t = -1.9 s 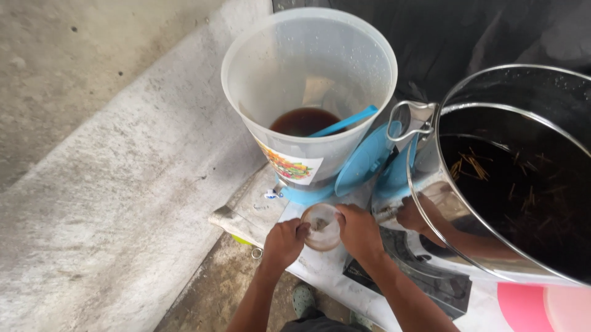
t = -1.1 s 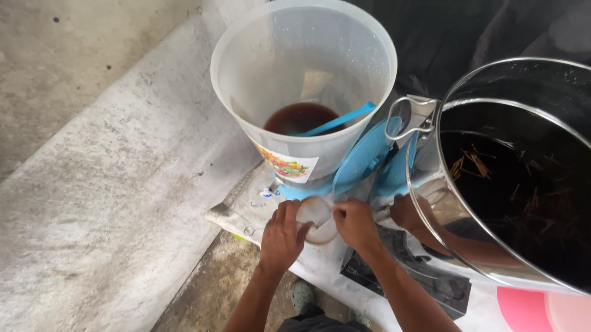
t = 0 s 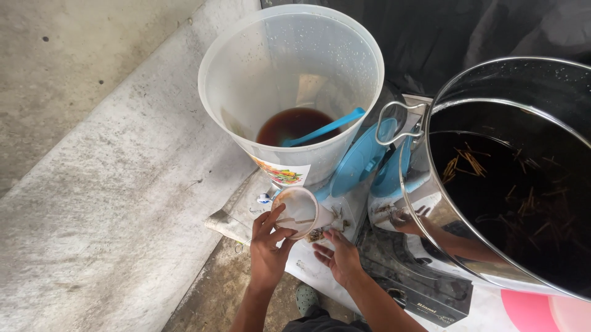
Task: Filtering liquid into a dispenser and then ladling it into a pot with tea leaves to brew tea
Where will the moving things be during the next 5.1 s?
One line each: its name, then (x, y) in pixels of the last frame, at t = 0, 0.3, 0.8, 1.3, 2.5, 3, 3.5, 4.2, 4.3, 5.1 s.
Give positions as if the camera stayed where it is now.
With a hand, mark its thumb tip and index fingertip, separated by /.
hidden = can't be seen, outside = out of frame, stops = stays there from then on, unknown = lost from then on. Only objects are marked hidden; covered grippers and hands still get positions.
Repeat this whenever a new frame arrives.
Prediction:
white cloth tea strainer with wire handle: (297, 213) (296, 215) (293, 217) (282, 219) (313, 227) (315, 235) (313, 238) (312, 238) (312, 239) (311, 234)
left hand: (296, 234)/(295, 236) (296, 236)/(292, 237) (293, 238)/(289, 239) (285, 240)/(282, 238) (314, 234)/(310, 239) (317, 235)/(305, 250) (307, 234)/(300, 249) (304, 234)/(294, 248) (304, 234)/(302, 241) (304, 231)/(304, 238)
right hand: (334, 233)/(332, 229) (330, 221)/(329, 218) (338, 212)/(334, 206) (326, 220)/(329, 218) (316, 240)/(315, 239) (313, 245)/(309, 245) (325, 235)/(327, 233) (322, 230)/(321, 233) (323, 229)/(321, 234) (321, 228)/(323, 226)

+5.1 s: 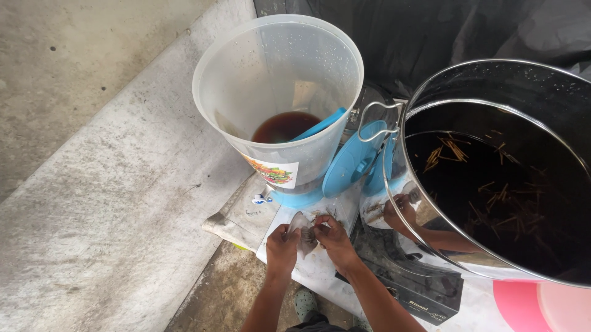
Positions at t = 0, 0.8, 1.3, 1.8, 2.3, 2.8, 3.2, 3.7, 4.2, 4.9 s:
white cloth tea strainer with wire handle: (304, 234) (303, 236) (295, 226) (302, 224) (305, 228) (308, 226) (303, 221) (301, 225) (330, 250) (494, 141)
left hand: (297, 231)/(297, 239) (302, 230)/(292, 233) (278, 224)/(278, 219) (299, 228)/(298, 221) (292, 245)/(272, 217) (285, 241)/(285, 242) (283, 249)/(286, 244) (296, 269)/(301, 261) (351, 331)/(358, 307) (405, 299)/(411, 289)
right hand: (314, 229)/(315, 226) (319, 228)/(316, 227) (333, 222)/(328, 218) (320, 212)/(318, 231) (321, 215)/(319, 224) (324, 211)/(323, 215) (328, 221)/(328, 225) (312, 260)/(300, 264) (356, 301)/(334, 291) (525, 152)/(516, 169)

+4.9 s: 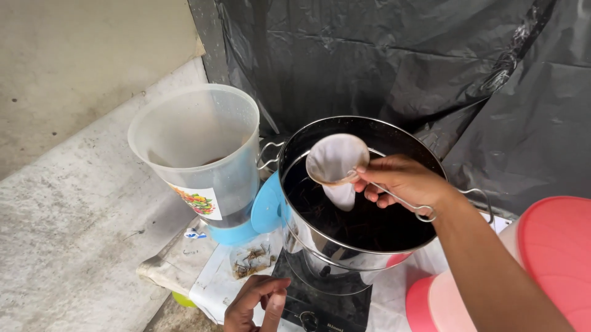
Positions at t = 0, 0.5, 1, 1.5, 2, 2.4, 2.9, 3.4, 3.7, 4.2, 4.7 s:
white cloth tea strainer with wire handle: (338, 164) (344, 175) (353, 181) (350, 139) (353, 130) (361, 127) (373, 109) (369, 114) (368, 122) (367, 121) (363, 128)
left hand: (283, 287)/(292, 281) (334, 231)/(328, 210) (327, 194)/(336, 181) (316, 187)/(328, 175) (307, 183)/(314, 165) (295, 185)/(309, 169) (291, 188)/(303, 174) (288, 190)/(302, 177) (290, 192)/(303, 179) stops
right hand: (355, 170)/(355, 183) (352, 189)/(356, 193) (384, 178)/(382, 186) (397, 155)/(395, 162) (402, 150)/(400, 155) (410, 145)/(407, 151) (428, 133)/(425, 132) (422, 140)/(421, 137) (422, 143)/(420, 139) (419, 142)/(419, 135) (413, 145)/(412, 140)

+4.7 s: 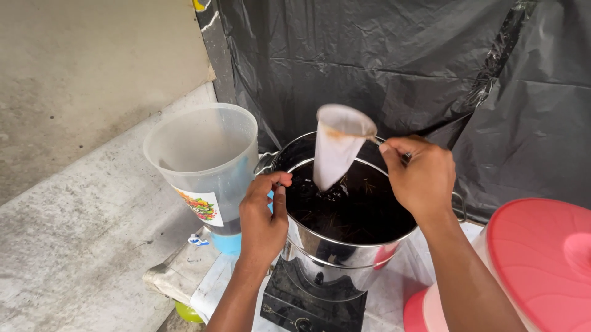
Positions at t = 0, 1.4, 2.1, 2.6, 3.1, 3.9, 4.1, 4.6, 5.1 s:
white cloth tea strainer with wire handle: (343, 134) (335, 130) (329, 122) (265, 145) (217, 241) (245, 265) (245, 267) (241, 270) (231, 263)
left hand: (277, 189)/(290, 179) (270, 184)/(286, 173) (187, 239)/(232, 196) (158, 259)/(188, 234) (197, 300)/(194, 297) (234, 287)/(228, 289) (229, 289)/(230, 296) (223, 287)/(222, 296) (221, 286)/(219, 292)
right hand: (387, 149)/(386, 143) (380, 154)/(379, 151) (367, 172)/(360, 167) (305, 218)/(301, 209) (245, 277)/(243, 278) (245, 301)/(244, 303) (244, 297)/(242, 300) (238, 299)/(238, 301) (220, 289)/(235, 283)

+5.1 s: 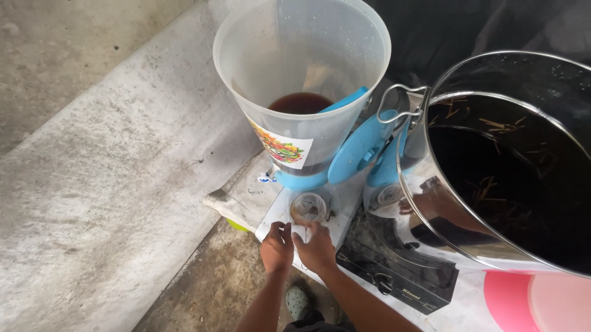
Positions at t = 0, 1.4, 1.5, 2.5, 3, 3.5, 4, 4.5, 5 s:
blue plastic ladle: (337, 104) (313, 102) (315, 112) (324, 59) (317, 38) (333, 9) (353, 22) (344, 49) (351, 64)
left hand: (289, 225)/(286, 230) (321, 171)/(326, 150) (319, 156)/(323, 129) (271, 93)/(276, 50) (268, 69)/(272, 39) (274, 69)/(286, 37) (290, 68)/(291, 52) (305, 73)/(291, 49) (300, 68)/(290, 63)
right hand: (294, 233)/(306, 225) (338, 70)/(336, 76) (338, 80)/(335, 87) (390, 58)/(382, 73) (386, 66)/(388, 65) (411, 65)/(401, 59) (427, 93)/(411, 86) (454, 96)/(441, 142) (478, 103)/(487, 155)

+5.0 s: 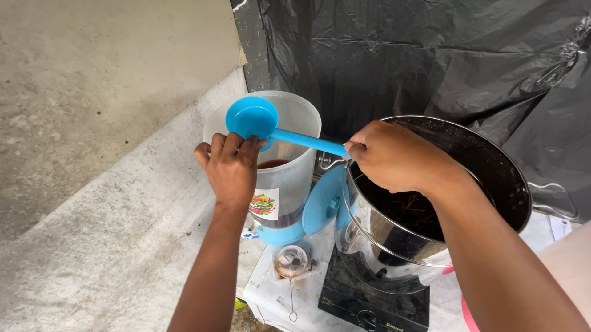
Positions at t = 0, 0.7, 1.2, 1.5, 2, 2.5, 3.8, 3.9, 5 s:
blue plastic ladle: (278, 134) (281, 126) (280, 112) (307, 124) (289, 123) (437, 96) (451, 154) (441, 153) (437, 186)
left hand: (261, 142)/(254, 139) (265, 170)/(257, 171) (293, 259)/(294, 254) (294, 273)/(292, 244) (289, 222)/(288, 216) (351, 176)/(349, 150) (397, 158)/(412, 143) (408, 145)/(403, 136) (324, 149)/(330, 179)
right hand: (359, 147)/(371, 174) (359, 137)/(357, 148) (349, 141)/(356, 167) (331, 144)/(327, 143) (333, 168)/(326, 166) (480, 127)/(479, 149) (582, 179)/(548, 164) (566, 179)/(540, 162) (520, 190)/(526, 193)

